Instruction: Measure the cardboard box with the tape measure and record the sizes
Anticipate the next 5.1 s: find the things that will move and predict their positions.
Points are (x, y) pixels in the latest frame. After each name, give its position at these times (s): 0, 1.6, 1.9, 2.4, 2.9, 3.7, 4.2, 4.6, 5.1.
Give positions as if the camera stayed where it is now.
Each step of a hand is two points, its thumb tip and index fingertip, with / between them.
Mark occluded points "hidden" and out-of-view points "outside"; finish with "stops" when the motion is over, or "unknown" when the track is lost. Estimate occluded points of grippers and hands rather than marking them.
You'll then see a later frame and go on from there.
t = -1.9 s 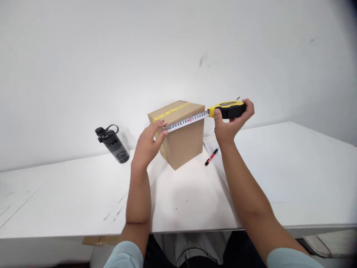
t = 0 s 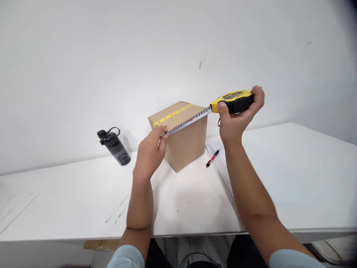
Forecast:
yellow and black tape measure: (234, 102) (265, 101) (243, 105) (266, 106) (261, 103) (258, 103) (267, 102) (263, 104) (254, 106)
cardboard box with yellow tape: (180, 136) (175, 140) (183, 144) (185, 147) (188, 147) stops
left hand: (164, 137)/(168, 132) (150, 123)/(140, 119) (153, 124)/(157, 125) (157, 132)/(162, 126) (165, 137)/(170, 129) (165, 129)/(170, 129) (171, 139)/(172, 131) (173, 141)/(170, 132) (177, 142)/(172, 131)
right hand: (221, 106)/(252, 87) (286, 96)/(297, 90) (273, 99)/(252, 101) (267, 108)/(292, 86) (243, 110)/(303, 83) (236, 107)/(274, 82) (242, 109)/(299, 80) (249, 109)/(279, 86) (246, 106)/(264, 87)

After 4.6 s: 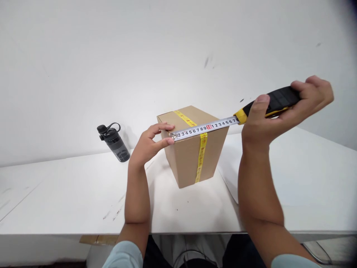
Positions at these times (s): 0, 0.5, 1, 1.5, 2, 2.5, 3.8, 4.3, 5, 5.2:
yellow and black tape measure: (271, 103) (262, 105) (261, 104) (259, 104) (258, 103) (258, 104) (265, 104) (267, 108) (250, 108) (233, 112)
cardboard box with yellow tape: (193, 145) (193, 145) (193, 145) (193, 145) (193, 145) (193, 145) (193, 145) (184, 145) (170, 147) (172, 148)
left hand: (176, 138)/(173, 129) (180, 140)/(174, 128) (179, 141)/(180, 125) (179, 143)/(179, 138) (178, 143)/(178, 141) (178, 142)/(177, 140) (178, 138)/(179, 131) (157, 123)/(160, 130) (138, 126)/(140, 129) (144, 126)/(137, 123)
right hand: (255, 108)/(289, 85) (253, 104)/(274, 85) (253, 103)/(275, 85) (253, 102)/(271, 83) (253, 102)/(270, 82) (251, 105)/(272, 83) (256, 106)/(299, 80) (271, 106)/(323, 90) (244, 105)/(286, 87) (228, 107)/(260, 93)

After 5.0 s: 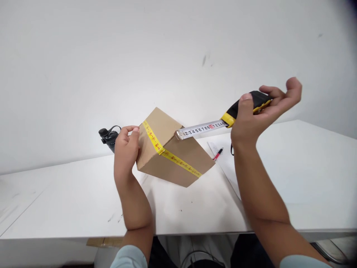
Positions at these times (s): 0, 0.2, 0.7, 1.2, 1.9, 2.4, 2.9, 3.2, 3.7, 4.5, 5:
yellow and black tape measure: (249, 106) (233, 110) (222, 114) (219, 113) (234, 136) (238, 139) (231, 136) (229, 135) (226, 136) stops
cardboard box with yellow tape: (170, 148) (173, 149) (188, 151) (197, 150) stops
left hand: (138, 128)/(140, 131) (144, 128)/(137, 125) (161, 136)/(157, 151) (147, 128)/(148, 122) (176, 155)/(173, 157) (177, 156)/(175, 156) (169, 154)/(171, 147) (183, 167)/(163, 150) (185, 170)/(163, 153) (185, 168)/(167, 153) (183, 167)/(171, 153)
right hand: (244, 103)/(285, 83) (227, 105)/(259, 90) (209, 113)/(236, 92) (203, 116)/(220, 94) (221, 137)/(242, 124) (215, 140)/(254, 129) (212, 140)/(239, 126) (210, 140)/(233, 123) (207, 143)/(232, 125) (207, 142)/(222, 126) (207, 141)/(219, 125)

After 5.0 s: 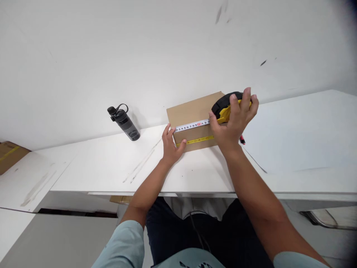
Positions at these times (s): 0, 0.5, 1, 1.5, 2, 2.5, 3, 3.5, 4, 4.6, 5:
yellow and black tape measure: (228, 107) (227, 107) (228, 106) (237, 102) (245, 99) (251, 94) (255, 93) (259, 93) (269, 92) stops
right hand: (210, 114)/(225, 97) (209, 114)/(221, 97) (210, 114)/(215, 101) (218, 108)/(224, 96) (224, 105)/(232, 92) (233, 102)/(243, 89) (235, 101)/(247, 87) (240, 101)/(254, 86) (248, 100)/(265, 84) stops

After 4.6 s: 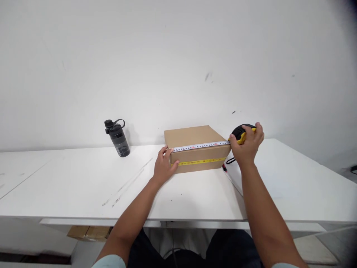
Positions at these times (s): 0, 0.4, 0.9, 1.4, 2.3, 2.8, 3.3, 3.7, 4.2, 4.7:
yellow and black tape measure: (242, 134) (243, 134) (242, 134) (244, 134) (251, 139) (249, 137) (248, 134) (246, 133) stops
right hand: (230, 137)/(239, 128) (230, 137)/(241, 129) (230, 136)/(240, 128) (231, 141)/(246, 128) (230, 144)/(259, 137) unknown

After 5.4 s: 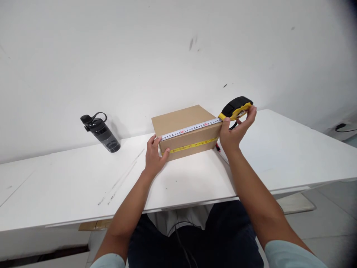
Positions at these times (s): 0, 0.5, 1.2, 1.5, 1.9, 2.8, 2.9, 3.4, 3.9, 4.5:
yellow and black tape measure: (237, 108) (243, 116) (239, 119) (205, 136) (221, 124) (208, 131) (198, 137) (183, 154) (186, 148) (178, 161)
left hand: (167, 149)/(160, 137) (168, 150)/(161, 137) (177, 165)/(154, 154) (185, 162)/(181, 152) (183, 163)/(174, 152) (186, 169)/(174, 146) (188, 172)/(176, 147) (184, 165)/(175, 145) (177, 158)/(173, 145) (181, 173)/(169, 148)
right hand: (224, 122)/(251, 108) (229, 115)/(264, 111) (233, 128)/(260, 114) (194, 156)/(226, 128) (213, 139)/(243, 119) (198, 147)/(224, 126) (186, 157)/(212, 132) (172, 165)/(182, 166) (176, 159)/(182, 156) (170, 175)/(182, 170)

